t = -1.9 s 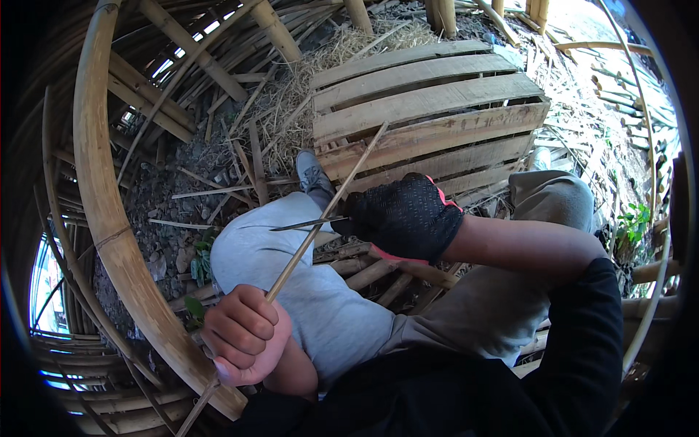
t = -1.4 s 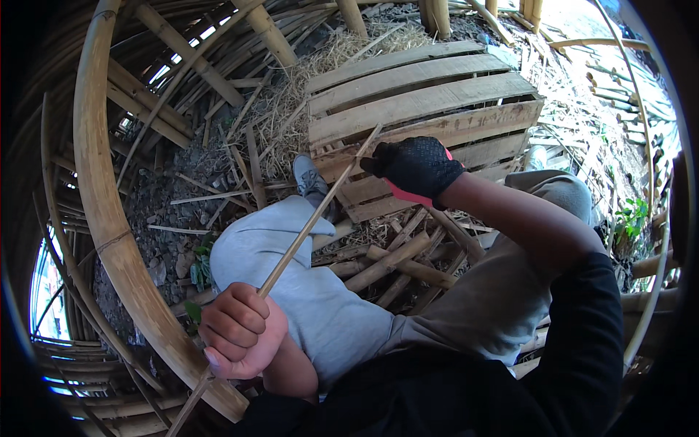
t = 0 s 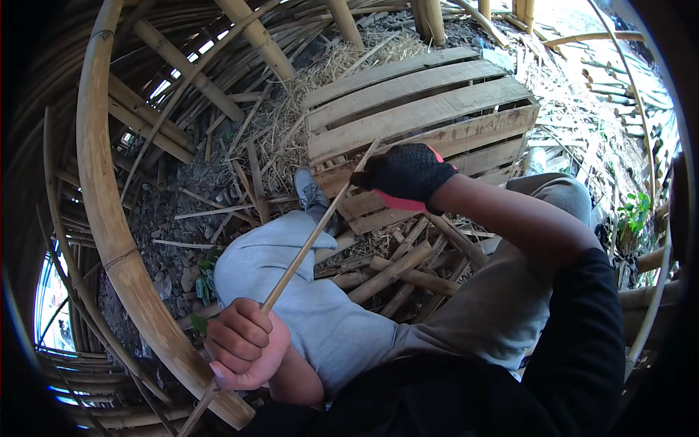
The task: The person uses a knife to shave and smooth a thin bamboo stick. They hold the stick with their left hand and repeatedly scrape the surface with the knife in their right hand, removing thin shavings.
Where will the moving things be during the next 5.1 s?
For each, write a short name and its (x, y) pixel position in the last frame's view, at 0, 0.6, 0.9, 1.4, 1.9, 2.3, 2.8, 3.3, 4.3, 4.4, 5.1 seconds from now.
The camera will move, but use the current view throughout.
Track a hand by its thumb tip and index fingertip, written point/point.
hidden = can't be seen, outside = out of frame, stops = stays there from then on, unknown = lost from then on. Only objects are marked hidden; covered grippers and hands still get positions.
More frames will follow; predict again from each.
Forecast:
thin bamboo stick: (282, 283) (280, 272) (279, 271) (287, 281) (285, 282) (299, 283) (297, 288) (300, 285) (287, 283) (288, 283) (282, 279)
small knife: (349, 177) (338, 198) (335, 201) (348, 187) (320, 224) (334, 237) (328, 241) (364, 168) (380, 148) (370, 156) (392, 113)
left hand: (209, 361)/(246, 363) (206, 351)/(241, 355) (205, 348)/(238, 354) (221, 361)/(250, 360) (222, 367)/(251, 361) (245, 379)/(267, 366) (248, 383)/(268, 369) (248, 381)/(268, 369) (225, 366)/(253, 361) (225, 367)/(252, 361) (215, 358)/(246, 358)
right hand: (375, 184)/(366, 180) (359, 210)/(362, 203) (346, 217)/(361, 208) (366, 206)/(361, 200) (345, 216)/(356, 204) (358, 214)/(341, 190) (355, 211)/(358, 199) (360, 166)/(384, 182) (375, 144)/(401, 160) (375, 145)/(402, 161) (395, 129)/(410, 128)

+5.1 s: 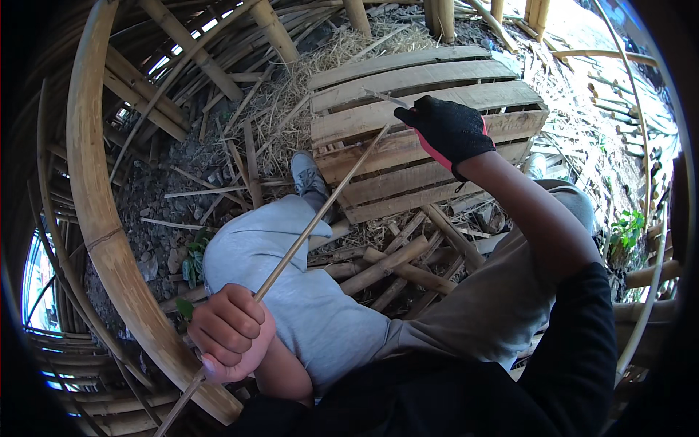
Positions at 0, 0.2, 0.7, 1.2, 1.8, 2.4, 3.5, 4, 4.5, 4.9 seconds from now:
small knife: (400, 103) (370, 152) (442, 75) (439, 59) (463, 61) (478, 73) (465, 70) (446, 80) (458, 69) (400, 88)
right hand: (402, 119)/(417, 120) (383, 161)/(392, 155) (445, 78)/(457, 81) (443, 73)/(447, 74) (470, 71)/(474, 75) (486, 78)/(489, 80) (475, 73)/(474, 71) (457, 81)/(457, 80) (467, 72)/(466, 68) (413, 99)/(410, 96)

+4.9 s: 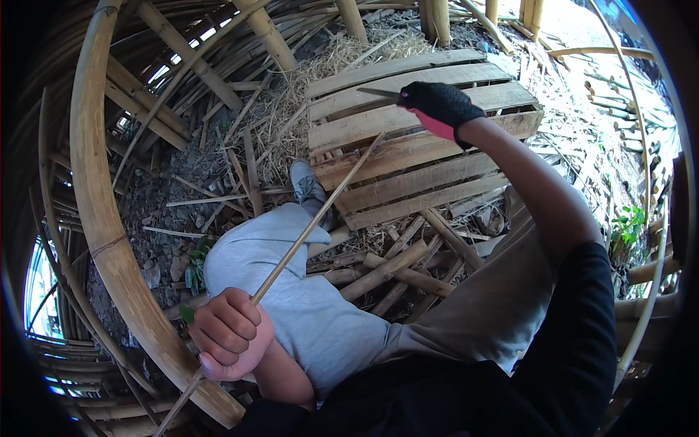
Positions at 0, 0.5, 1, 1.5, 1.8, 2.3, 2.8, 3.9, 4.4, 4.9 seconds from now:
small knife: (393, 95) (312, 240) (349, 180) (333, 201) (353, 172) (322, 239) (343, 182) (327, 203) (324, 201) (348, 158)
left hand: (200, 353)/(234, 357) (206, 360)/(242, 361) (213, 366)/(245, 361) (191, 342)/(227, 349) (200, 352)/(234, 355) (209, 358)/(239, 357) (207, 357)/(239, 355) (204, 359)/(239, 363) (195, 345)/(232, 352) (195, 350)/(235, 357)
right hand: (406, 105)/(404, 102) (342, 250)/(336, 232) (367, 195)/(360, 189) (346, 215)/(353, 203) (366, 180)/(364, 176) (343, 242)/(345, 231) (363, 199)/(364, 192) (352, 209)/(348, 205) (349, 206)/(350, 202) (363, 169)/(363, 169)

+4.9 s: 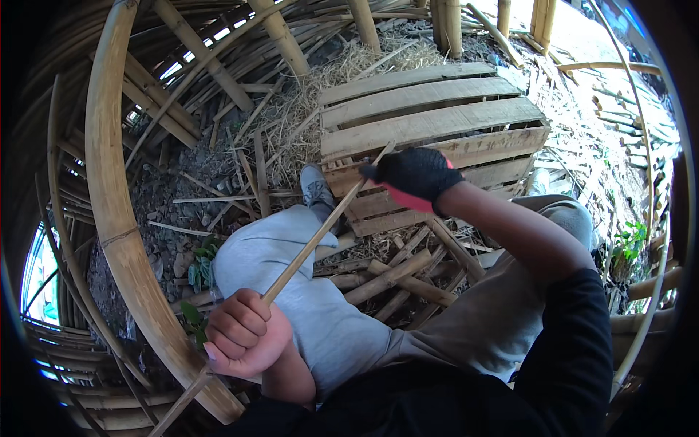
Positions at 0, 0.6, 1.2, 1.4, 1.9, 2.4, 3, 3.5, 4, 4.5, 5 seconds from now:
thin bamboo stick: (287, 274) (291, 277) (304, 282) (304, 283) (305, 285) (305, 289) (302, 283) (308, 286) (310, 288) (292, 276) (301, 285)
small knife: (360, 166) (355, 188) (332, 231) (322, 247) (367, 185) (343, 222) (335, 242) (342, 217) (348, 227) (375, 170) (323, 234)
left hand: (204, 343)/(241, 352) (217, 350)/(250, 353) (244, 369)/(266, 360) unknown
right hand: (374, 177)/(374, 177) (366, 218)/(363, 210) (360, 242)/(351, 235) (357, 255)/(360, 242) (379, 191)/(371, 172) (354, 215)/(360, 197) (359, 251)/(339, 207) (360, 208)/(360, 198) (366, 206)/(384, 210) (383, 175)/(382, 160) (348, 210)/(353, 197)

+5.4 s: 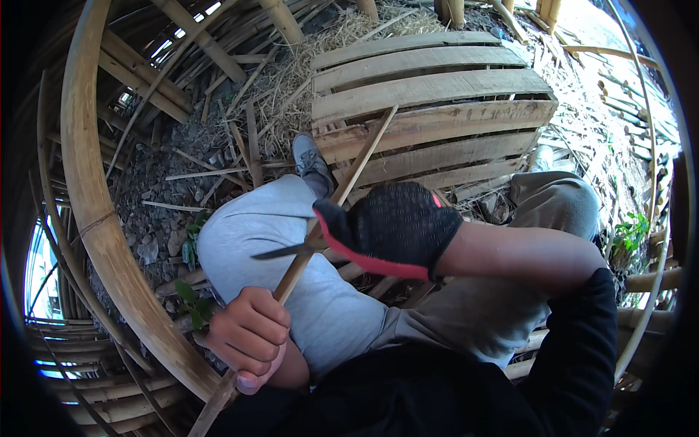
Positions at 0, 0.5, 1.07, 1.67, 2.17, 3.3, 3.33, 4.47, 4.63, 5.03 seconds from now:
small knife: (309, 247) (341, 197) (363, 151) (363, 157) (352, 191) (344, 178) (343, 172) (365, 148) (325, 206) (332, 211)
left hand: (253, 375)/(261, 357) (266, 385)/(266, 358) (273, 387)/(268, 361) (272, 384)/(268, 358) (267, 381)/(264, 356) (240, 373)/(254, 353) (240, 372)/(254, 353) (253, 378)/(258, 354) (250, 380)/(256, 355) (245, 373)/(255, 354)
right hand: (338, 230)/(333, 203) (360, 199)/(358, 187) (370, 152)/(381, 150) (366, 146)/(393, 167) (373, 160)/(393, 173) (378, 175)/(363, 163) (382, 167)/(369, 157) (384, 167)/(371, 158) (363, 195)/(349, 190) (369, 194)/(357, 184)

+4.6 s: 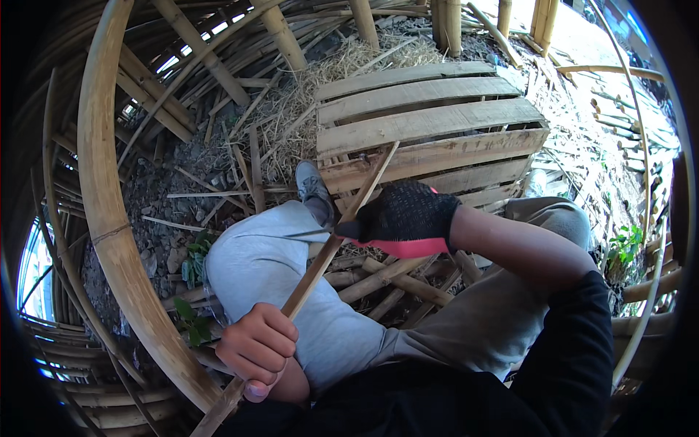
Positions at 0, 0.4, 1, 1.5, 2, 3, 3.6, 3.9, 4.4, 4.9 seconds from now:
small knife: (330, 229) (336, 234) (348, 213) (365, 182) (370, 173) (350, 200) (362, 181) (353, 189) (373, 162) (350, 208)
left hand: (263, 385)/(265, 365) (259, 379)/(263, 364) (259, 379)/(262, 364) (262, 379)/(266, 366) (250, 375)/(259, 362) (251, 377)/(261, 363) unknown
right hand: (365, 220)/(351, 214) (371, 219)/(359, 209) (374, 209)/(371, 196) (382, 191)/(375, 186) (385, 171)/(405, 185) (372, 204)/(372, 195) (379, 196)/(375, 189) (375, 194)/(378, 190) (385, 185)/(383, 179) (376, 197)/(372, 189)

